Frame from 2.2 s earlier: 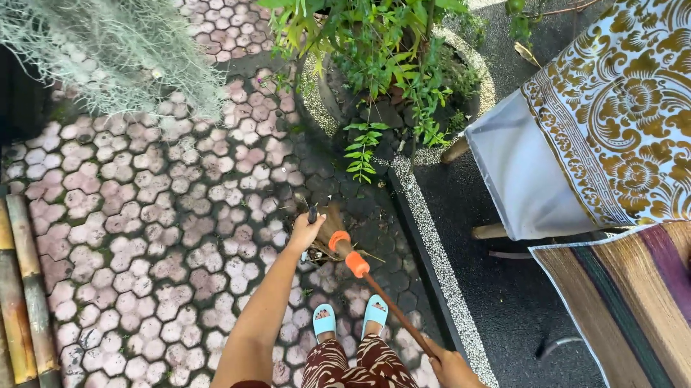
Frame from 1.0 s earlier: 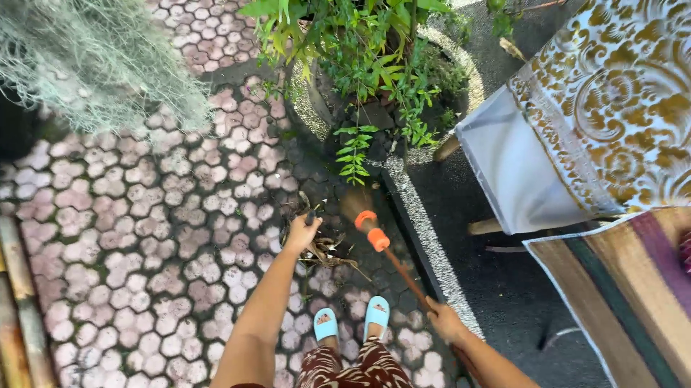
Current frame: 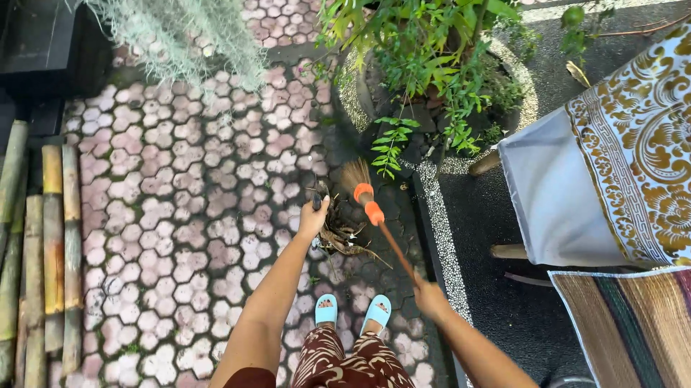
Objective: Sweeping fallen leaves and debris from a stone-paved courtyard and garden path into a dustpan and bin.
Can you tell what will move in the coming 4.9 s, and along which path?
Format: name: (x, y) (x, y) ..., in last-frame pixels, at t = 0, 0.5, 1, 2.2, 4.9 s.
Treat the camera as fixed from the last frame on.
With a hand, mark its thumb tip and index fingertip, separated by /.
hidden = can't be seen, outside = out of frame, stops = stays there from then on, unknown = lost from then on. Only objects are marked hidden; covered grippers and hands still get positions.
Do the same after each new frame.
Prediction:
stick broom with orange collar: (375, 214) (360, 259) (364, 280) outside hidden
long-handled dark dustpan: (328, 226) (325, 228) (322, 236) outside outside
pile of dry leaves and twigs: (341, 232) (341, 232) (339, 240) outside outside
left hand: (327, 197)/(320, 214) (331, 197)/(330, 209) (334, 227)/(319, 236) outside unknown
right hand: (416, 288)/(413, 272) (420, 332)/(412, 314) outside/(407, 365) outside unknown

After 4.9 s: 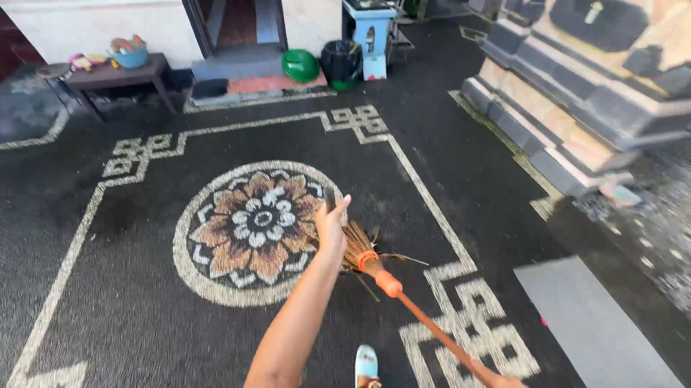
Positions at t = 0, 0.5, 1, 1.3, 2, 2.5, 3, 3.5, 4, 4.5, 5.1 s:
stick broom with orange collar: hidden (364, 159) (359, 114) (356, 66) (345, 18) (351, 10) (355, 30) (360, 21) (364, 25) (355, 20) (352, 24)
long-handled dark dustpan: (337, 237) (325, 114) (328, 59) (329, 38) outside outside (341, 7) (341, 11) (341, 7) outside outside
pile of dry leaves and twigs: (362, 250) (340, 127) (338, 73) (338, 44) outside outside outside stops
left hand: (354, 193)/(348, 198) (332, 88)/(324, 95) (332, 30)/(328, 36) (330, 6)/(327, 10) outside outside (371, 17)/(366, 18) (368, 28)/(367, 30) (372, 24)/(372, 27) (370, 16)/(367, 14) (370, 9)/(367, 10)

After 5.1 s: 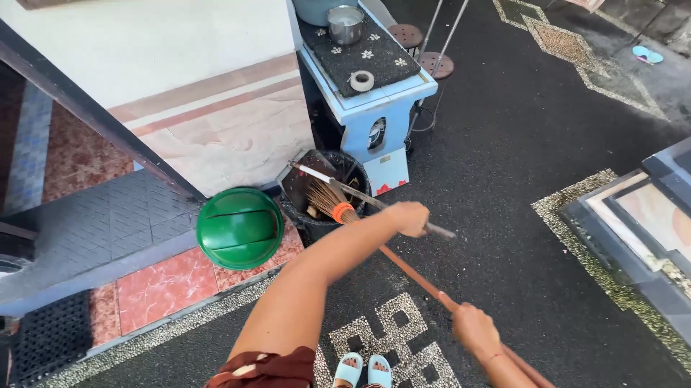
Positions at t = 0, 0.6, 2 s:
stick broom with orange collar: (356, 225) (376, 228) (396, 202)
long-handled dark dustpan: (309, 178) (293, 164) (335, 199)
left hand: (424, 233)/(414, 233) (410, 157)/(397, 163) (381, 148)/(362, 158)
right hand: (465, 318)/(442, 291) (471, 297)/(449, 274) (501, 340)/(495, 310)

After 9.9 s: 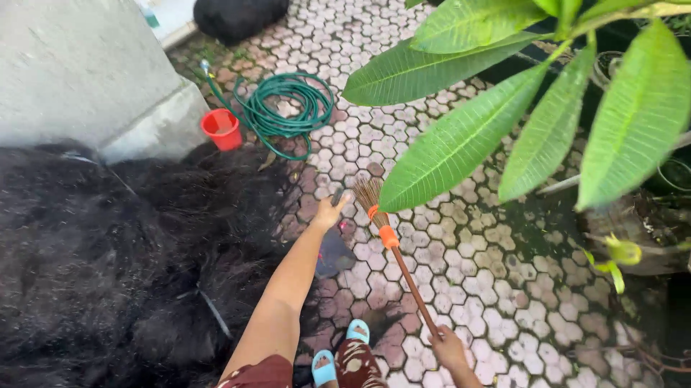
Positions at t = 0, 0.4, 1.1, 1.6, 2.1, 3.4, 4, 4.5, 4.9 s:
stick broom with orange collar: (389, 237) (379, 219) (380, 234) (351, 201) (329, 137) outside outside outside outside
long-handled dark dustpan: (333, 253) (331, 230) (328, 222) (317, 194) (297, 125) outside outside outside outside
left hand: (349, 196)/(333, 209) (340, 184)/(328, 199) (328, 169)/(317, 184) (313, 137)/(304, 154) (303, 65)/(301, 84) outside outside outside outside
right hand: (431, 337)/(431, 335) (418, 289)/(413, 276) (435, 324)/(437, 310) (403, 280)/(405, 267) (354, 197)/(360, 188) (379, 47)/(379, 48) (406, 30)/(410, 31) outside outside

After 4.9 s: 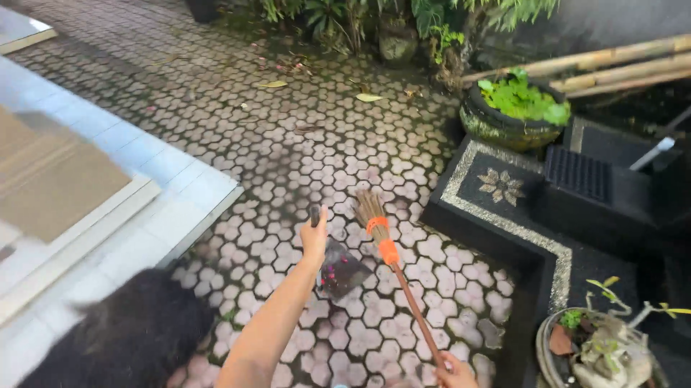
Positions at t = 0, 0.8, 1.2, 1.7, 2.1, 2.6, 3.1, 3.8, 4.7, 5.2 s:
stick broom with orange collar: (389, 252) (415, 130) (424, 106) (437, 79) (441, 46) (439, 40) (437, 54) (431, 55) (402, 43) (397, 48)
long-handled dark dustpan: (340, 269) (377, 134) (387, 107) (411, 63) (417, 42) (417, 43) (418, 38) (416, 37) (396, 32) (382, 34)
small curled yellow-brown leaf: (410, 94) (410, 94) (410, 94) (410, 94) (410, 94) (410, 94) (410, 94) (413, 33) (390, 33) hidden
left hand: (327, 206)/(317, 231) (372, 92)/(361, 104) (391, 60)/(382, 73) (407, 32)/(400, 47) (416, 22)/(409, 34) (417, 23)/(410, 37) (415, 20)/(410, 33) (410, 16)/(406, 29) (384, 13)/(383, 26) (378, 16)/(376, 28)
right hand: (435, 363)/(436, 354) (442, 196)/(441, 194) (441, 157)/(442, 158) (459, 116)/(460, 117) (463, 75)/(462, 76) (460, 59)/(459, 60) (460, 66)/(458, 67) (471, 64)/(466, 64) (440, 55)/(435, 53) (424, 50)/(422, 56)

